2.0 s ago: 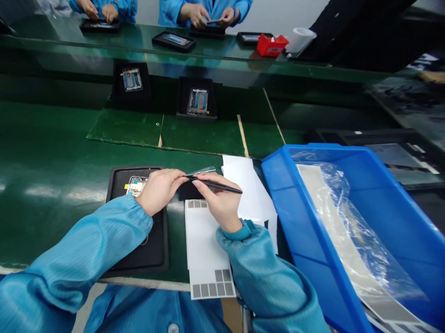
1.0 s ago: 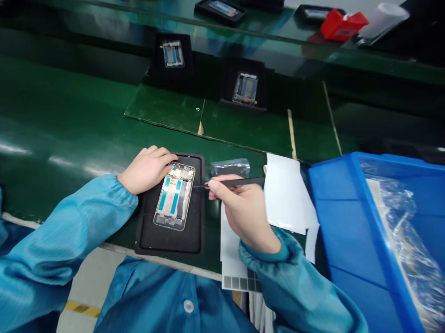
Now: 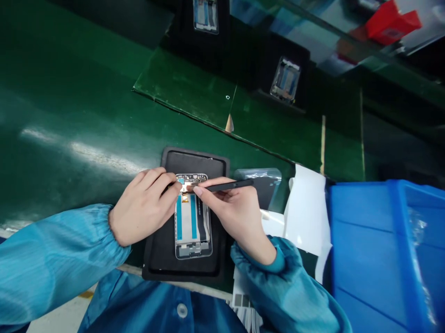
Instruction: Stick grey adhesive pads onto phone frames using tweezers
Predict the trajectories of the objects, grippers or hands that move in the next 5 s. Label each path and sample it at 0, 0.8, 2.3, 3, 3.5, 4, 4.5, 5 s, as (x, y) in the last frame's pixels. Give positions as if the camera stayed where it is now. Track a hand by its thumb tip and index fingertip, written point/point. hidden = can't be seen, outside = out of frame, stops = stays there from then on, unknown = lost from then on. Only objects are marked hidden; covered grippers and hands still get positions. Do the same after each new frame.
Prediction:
black tweezers: (222, 186) (224, 188) outside outside outside outside outside outside
white sheet of grey adhesive pads: (257, 254) (257, 254) (257, 254) (257, 254) (270, 271) (265, 268) (258, 257) (258, 257)
small grey adhesive pad: (268, 299) (268, 299) (268, 299) (268, 299) (290, 317) (297, 313) (299, 325) (269, 302)
left hand: (176, 196)/(181, 185) (175, 198)/(182, 186) (256, 281)/(261, 279) (257, 282)/(262, 278) (278, 295)/(278, 288) (249, 286)/(259, 279) (300, 326)/(295, 325) (268, 297)/(266, 293)
right hand: (195, 187)/(197, 187) (196, 187)/(197, 187) (284, 312)/(295, 314) (290, 315)/(298, 318) (312, 329)/outside (329, 331)/outside outside (293, 316)/(299, 315)

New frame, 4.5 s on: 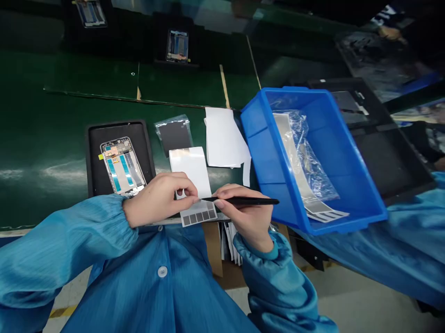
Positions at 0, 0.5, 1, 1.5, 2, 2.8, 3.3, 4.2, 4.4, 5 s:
black tweezers: (241, 201) (211, 193) (150, 151) (139, 146) (139, 146) (140, 147) (144, 144) (146, 136) (173, 125) (229, 132)
black tray with phone frame: (120, 168) (120, 168) (120, 169) (120, 166) (119, 165) (119, 166) (117, 164) (102, 163) (56, 167) outside
small grey adhesive pad: (200, 200) (174, 192) (121, 165) (113, 156) (111, 155) (111, 154) (112, 153) (112, 153) (63, 152) hidden
left hand: (197, 198)/(198, 200) (169, 187)/(173, 189) (106, 170)/(110, 167) (110, 170)/(111, 163) (110, 170)/(110, 163) (113, 172)/(116, 160) (114, 172)/(121, 158) (91, 165)/(89, 150) (38, 153)/(40, 145) (163, 68)/(155, 57)
right hand: (215, 199)/(219, 197) (187, 192)/(191, 190) (133, 157)/(136, 156) (123, 153)/(126, 152) (123, 153)/(125, 152) (123, 154)/(126, 153) (126, 148)/(131, 146) (125, 138)/(132, 141) (150, 125)/(155, 128) (214, 126)/(214, 125)

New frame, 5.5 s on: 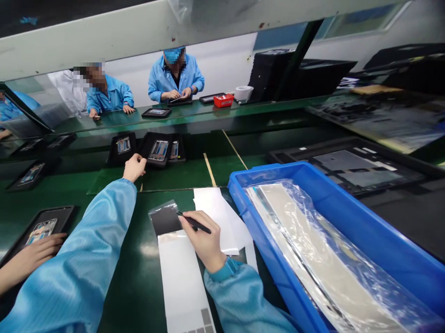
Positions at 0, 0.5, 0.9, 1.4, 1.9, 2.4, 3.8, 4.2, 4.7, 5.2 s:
black tweezers: (195, 223) (202, 219) (211, 265) (234, 328) (235, 330) (237, 329) (132, 264) (122, 245) stops
black tray with phone frame: (157, 150) (123, 185) (115, 279) (113, 264) (113, 264) (113, 264) (113, 264) (128, 271) (118, 270) (119, 271)
small grey adhesive pad: (206, 316) (206, 316) (206, 316) (206, 316) (206, 316) (206, 323) (122, 276) (110, 257) (110, 255) (109, 254)
left hand: (148, 161)/(144, 160) (101, 173)/(102, 173) (130, 220)/(140, 211) (193, 300)/(198, 290) (193, 300)/(199, 290) (191, 294)/(197, 289) (94, 275)/(101, 265) (106, 304)/(112, 293) (99, 272)/(100, 256) (98, 273)/(100, 256)
right hand: (184, 219)/(183, 218) (186, 212)/(188, 211) (190, 264)/(194, 260) (211, 320)/(212, 318) (213, 325)/(211, 319) (215, 320)/(219, 320) (123, 270)/(123, 265) (111, 249)/(113, 248) stops

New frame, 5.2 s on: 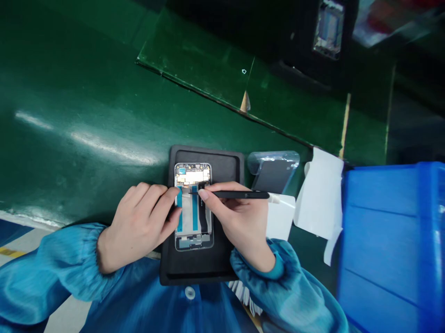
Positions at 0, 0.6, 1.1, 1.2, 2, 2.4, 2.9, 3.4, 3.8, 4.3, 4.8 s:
black tweezers: (232, 194) (231, 195) (230, 194) (230, 194) (283, 211) (371, 215) (384, 196) (385, 207) (376, 204) (392, 203) (241, 177)
black tray with phone frame: (203, 215) (203, 215) (203, 214) (203, 214) (202, 216) (203, 222) (202, 232) (202, 232) (202, 232) (202, 232) (206, 220)
left hand: (175, 209)/(177, 189) (175, 209)/(177, 191) (175, 209)/(179, 189) (175, 209)/(181, 189) (174, 215)/(186, 195) (172, 215)/(182, 190) (291, 169)/(289, 151) (305, 171)/(298, 167) (305, 170)/(295, 167) (292, 160)/(306, 129) (175, 193)/(185, 181)
right hand: (201, 189)/(204, 189) (200, 189)/(204, 190) (200, 189)/(203, 188) (200, 189)/(203, 189) (239, 199)/(245, 198) (324, 196)/(328, 193) (350, 180)/(354, 176) (345, 189)/(362, 188) (340, 187)/(352, 185) (353, 186)/(354, 182) (205, 180)/(207, 178)

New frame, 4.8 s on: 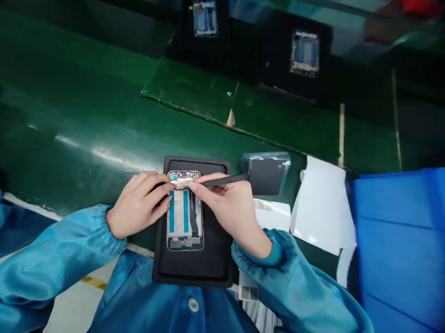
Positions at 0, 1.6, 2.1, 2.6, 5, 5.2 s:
black tweezers: (220, 181) (229, 183) (327, 203) (351, 206) (358, 204) (358, 204)
black tray with phone frame: (195, 221) (191, 216) (193, 229) (119, 162) hidden hidden
black tray with phone frame: (298, 56) (298, 56) (298, 56) (298, 56) (176, 172) (187, 214)
left hand: (167, 196)/(176, 186) (170, 205)/(179, 188) (160, 191)/(151, 196) (191, 106)/(181, 93) (171, 101)/(163, 96) (196, 132)/(203, 122)
right hand: (190, 183)/(193, 183) (200, 178)/(205, 176) (285, 192)/(289, 188) (331, 195)/(322, 191) (333, 187)/(328, 185) (327, 187)/(328, 186)

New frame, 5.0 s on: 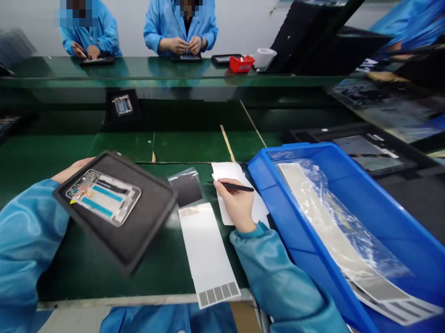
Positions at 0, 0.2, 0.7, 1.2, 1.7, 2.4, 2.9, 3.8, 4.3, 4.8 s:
black tweezers: (232, 186) (232, 186) (233, 187) (240, 192) (240, 192) (242, 190) (181, 202) (141, 212) (143, 206) (132, 182)
black tray with phone frame: (115, 209) (126, 239) (134, 237) (134, 237) (134, 237) (134, 237) (134, 237) (134, 237) (134, 237) (136, 230)
left hand: (105, 162)/(101, 160) (129, 175)/(136, 166) (192, 178)/(188, 167) (208, 184)/(208, 183) (209, 184)/(209, 185) (196, 183)/(196, 167) (122, 221)/(127, 219) (118, 225)/(122, 223) (106, 219)/(109, 221) (105, 212)/(107, 199)
right hand: (215, 181)/(218, 180) (214, 182)/(217, 181) (215, 182)/(217, 181) (221, 188)/(225, 183) (221, 188)/(225, 184) (222, 184)/(228, 183) (166, 200)/(173, 198) (127, 212)/(134, 208) (126, 207)/(133, 203) (114, 191)/(122, 191)

